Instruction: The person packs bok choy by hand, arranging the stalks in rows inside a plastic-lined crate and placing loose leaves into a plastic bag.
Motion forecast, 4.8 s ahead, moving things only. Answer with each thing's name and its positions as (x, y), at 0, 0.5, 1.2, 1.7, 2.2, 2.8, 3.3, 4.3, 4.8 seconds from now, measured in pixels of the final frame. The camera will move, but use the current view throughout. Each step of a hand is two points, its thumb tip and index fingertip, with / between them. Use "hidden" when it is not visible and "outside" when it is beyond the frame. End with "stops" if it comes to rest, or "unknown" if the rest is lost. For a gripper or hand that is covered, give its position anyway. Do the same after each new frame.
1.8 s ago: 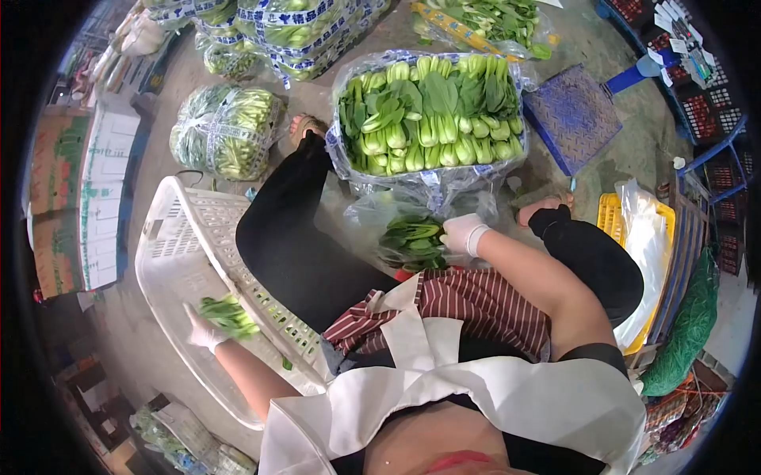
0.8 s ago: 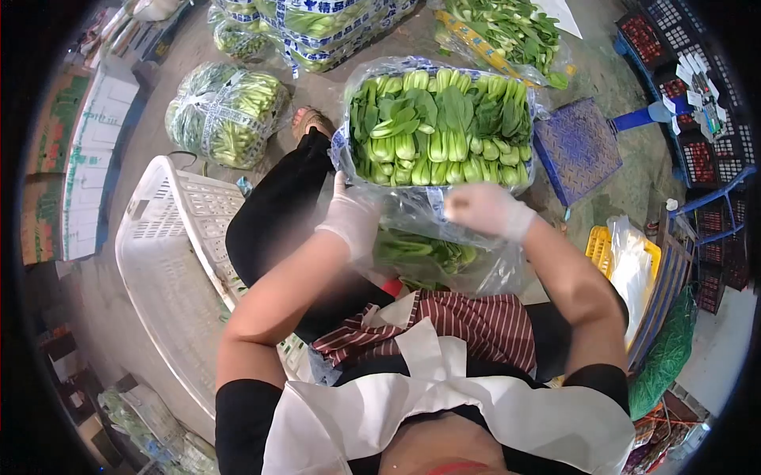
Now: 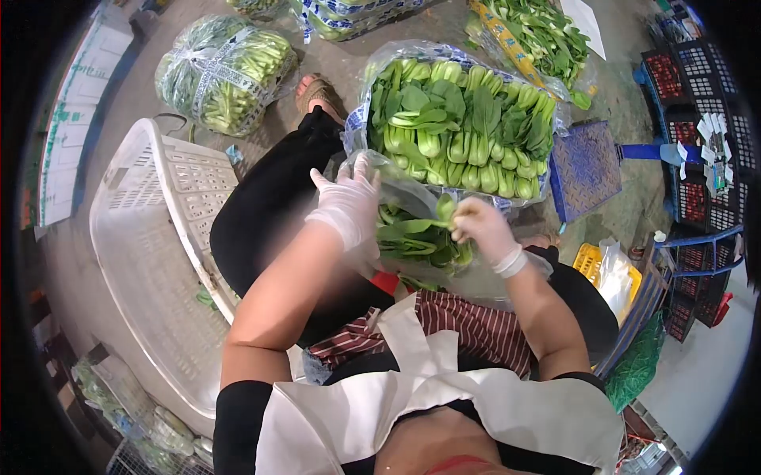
small bok choy stalk: hidden hidden hidden (437, 111) (423, 157) hidden hidden hidden hidden
bunch of bok choy: hidden hidden hidden (406, 128) (406, 128) (405, 130) (403, 131) (120, 247) (185, 288)
right hand: (457, 222)/(453, 220) (438, 183)/(445, 166) (429, 123)/(422, 106) (447, 174)/(445, 160) (447, 182)/(438, 167) (404, 144)/(409, 118) (428, 141)/(432, 119) (397, 156)/(406, 151) (442, 171)/(437, 152)

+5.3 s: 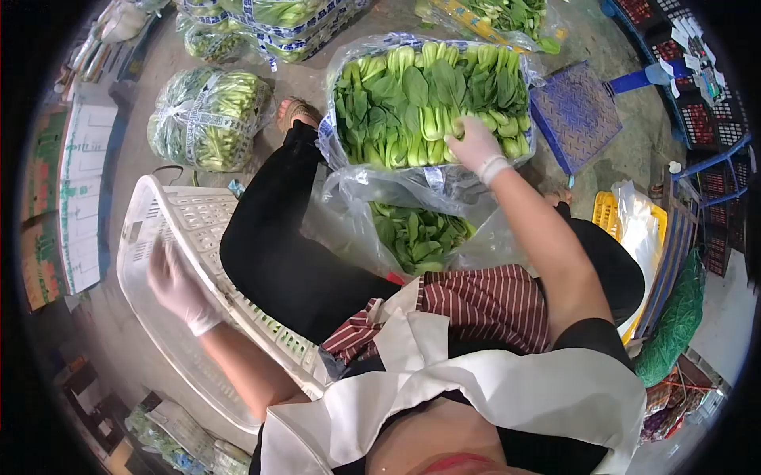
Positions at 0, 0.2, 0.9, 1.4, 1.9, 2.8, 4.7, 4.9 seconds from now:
bunch of bok choy: (440, 109) (439, 108) (351, 116) (187, 311) hidden hidden hidden hidden
bunch of bok choy: (497, 71) (497, 71) (497, 71) (496, 67) (505, 69) (389, 115) (230, 185) (209, 225)
left hand: (179, 244)/(167, 241) (331, 140)/(331, 127) (366, 139)/(371, 133) (188, 304)/(155, 300) (334, 147)/(319, 102) (418, 149)/(399, 103) (198, 223)/(207, 160) (172, 224)/(173, 189)
right hand: (442, 141)/(456, 128) (421, 127)/(459, 99) (377, 185)/(370, 135) (474, 69)/(529, 61) (502, 84)/(522, 67) (396, 166)/(405, 99) (261, 180)/(254, 142) (295, 166)/(271, 161)

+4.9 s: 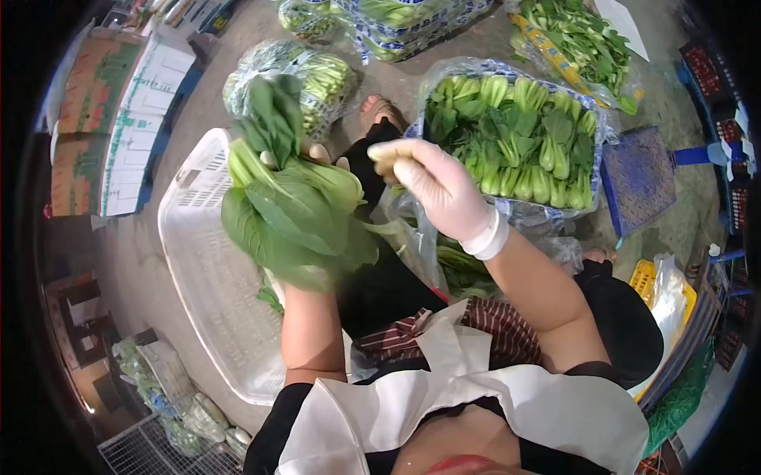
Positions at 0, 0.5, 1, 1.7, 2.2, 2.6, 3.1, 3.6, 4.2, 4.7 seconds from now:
clear plastic bag of loose leaves: (454, 264) (454, 264) (454, 264) (454, 264) (467, 254) (488, 258) (491, 255) (495, 247) (506, 262) (515, 263)
bunch of bok choy: (291, 196) (208, 225) (249, 302) hidden hidden hidden hidden hidden hidden hidden
small bok choy stalk: hidden hidden hidden (396, 186) (446, 182) (493, 274) hidden hidden hidden hidden
bunch of bok choy: hidden hidden hidden hidden (555, 147) (555, 147) (555, 147) (554, 143) (538, 164) (340, 155)
left hand: (253, 183)/(267, 150) (178, 222)/(184, 188) (231, 292)/(231, 287) (352, 147)/(335, 130) (433, 255)/(411, 225) (434, 241)/(442, 225) (443, 224)/(444, 213) (442, 196)/(434, 195) (484, 239)/(464, 193) (357, 188)/(363, 170)
right hand: (402, 166)/(377, 153) (444, 204)/(429, 191) (545, 96)/(541, 87) (399, 185)/(398, 171) (457, 212)/(453, 203) (515, 209)/(517, 208) (509, 190)/(509, 173) (542, 160)/(564, 149) (572, 190)/(536, 172) (494, 209)/(485, 174)

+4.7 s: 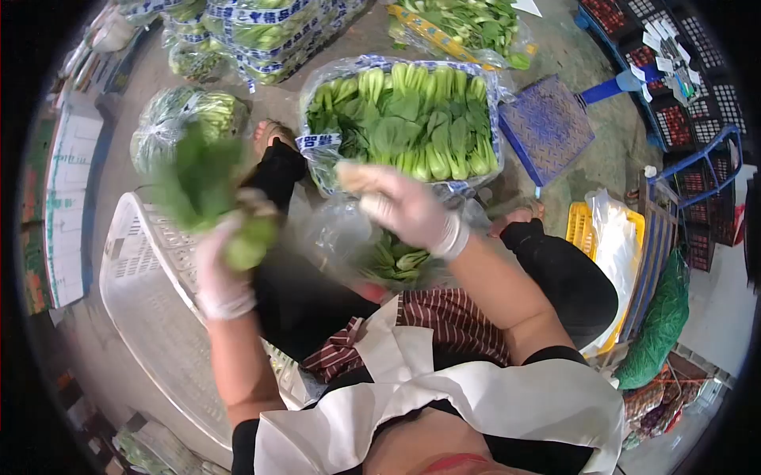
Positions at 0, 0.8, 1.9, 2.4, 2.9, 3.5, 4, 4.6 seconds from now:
clear plastic bag of loose leaves: (386, 249) (386, 249) (386, 249) (386, 249) (386, 249) (386, 249) (386, 249) (405, 238)
bunch of bok choy: (473, 148) (463, 151) (414, 137) (458, 149) (411, 149) (481, 144) (158, 291) hidden
left hand: (233, 220)/(239, 200) (269, 187)/(238, 142) (392, 170)/(393, 155) (403, 220)/(393, 199) (383, 188)/(390, 172) (365, 241)/(366, 208) (373, 258)/(366, 262) (371, 242)/(361, 238)
right hand: (370, 201)/(353, 170) (447, 160)/(484, 152) (433, 148)/(415, 140) (470, 143)/(446, 142) (435, 161)/(418, 145) (490, 149)/(471, 138) (214, 335)/(202, 311) (460, 181)/(463, 151)

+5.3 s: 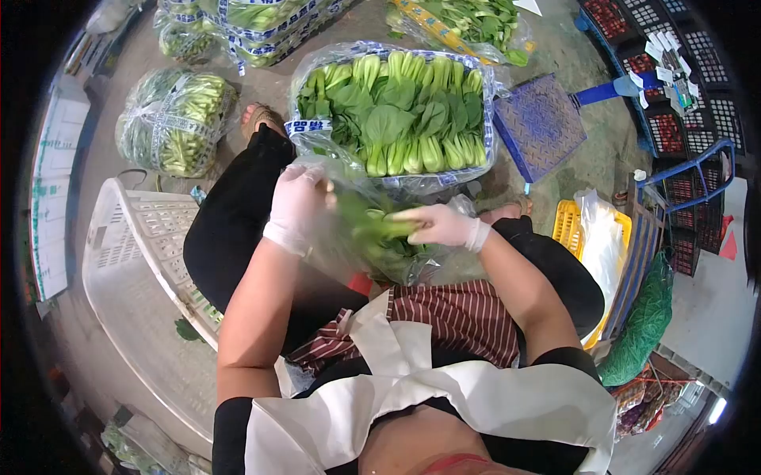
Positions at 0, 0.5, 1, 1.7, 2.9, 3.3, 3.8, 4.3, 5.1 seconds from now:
clear plastic bag of loose leaves: (380, 234) (389, 226) (390, 253) stops
bok choy head: hidden (452, 133) (451, 123) (337, 137) hidden hidden hidden hidden hidden
bunch of bok choy: hidden hidden hidden (436, 126) (379, 128) (287, 146) (298, 147) (344, 146) (367, 169)
bunch of bok choy: hidden hidden hidden hidden hidden (391, 131) (407, 136) (406, 147) (439, 145)
left hand: (323, 169)/(326, 168) (339, 178)/(308, 165) (368, 159)/(380, 152) (348, 142)/(359, 146) (327, 181)/(329, 164) (310, 157)/(316, 151) (318, 155)/(325, 144) (375, 178)/(370, 154) (393, 200)/(384, 172)
right hand: (413, 240)/(396, 221) (449, 158)/(467, 139) (469, 140)/(479, 131) (441, 157)/(450, 134) (387, 166)/(391, 141) (364, 159)/(410, 134) (428, 146)/(418, 146) (397, 159)/(384, 147) (428, 162)/(425, 144)

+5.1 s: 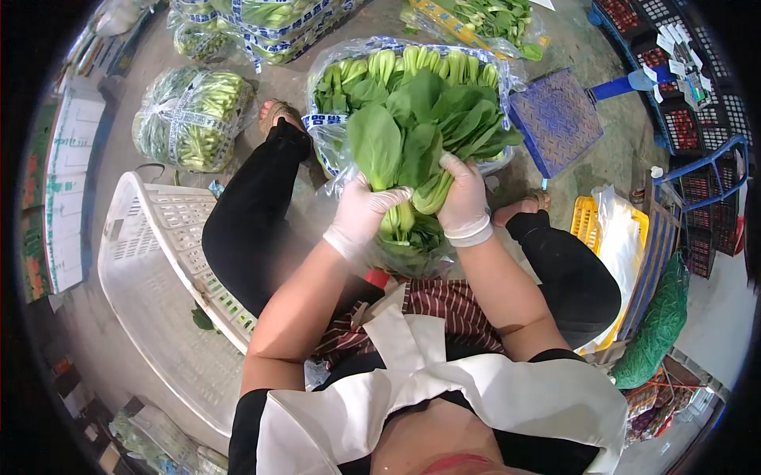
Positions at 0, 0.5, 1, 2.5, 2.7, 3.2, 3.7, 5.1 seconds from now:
clear plastic bag of loose leaves: (410, 247) (410, 247) (410, 247) (410, 247) (410, 247) (410, 247) (410, 247) (437, 237)
bunch of bok choy: (383, 160) (340, 154) (323, 142) (358, 145) (349, 149) (348, 159) (356, 156) hidden
bunch of bok choy: (454, 137) (436, 151) (471, 56) hidden hidden hidden hidden hidden
left hand: (409, 190)/(400, 164) (366, 167)/(365, 153) (349, 148)/(350, 140) (350, 158)/(384, 136) (345, 161)/(383, 133) (361, 172)/(391, 134) (377, 200)/(381, 138) (353, 207)/(356, 211)
right hand: (443, 153)/(440, 136) (449, 166)/(435, 151) (478, 73)/(469, 70) (406, 160)/(408, 120) (389, 193)/(393, 141) (423, 169)/(409, 152) (447, 156)/(422, 131) (519, 292)/(522, 290)

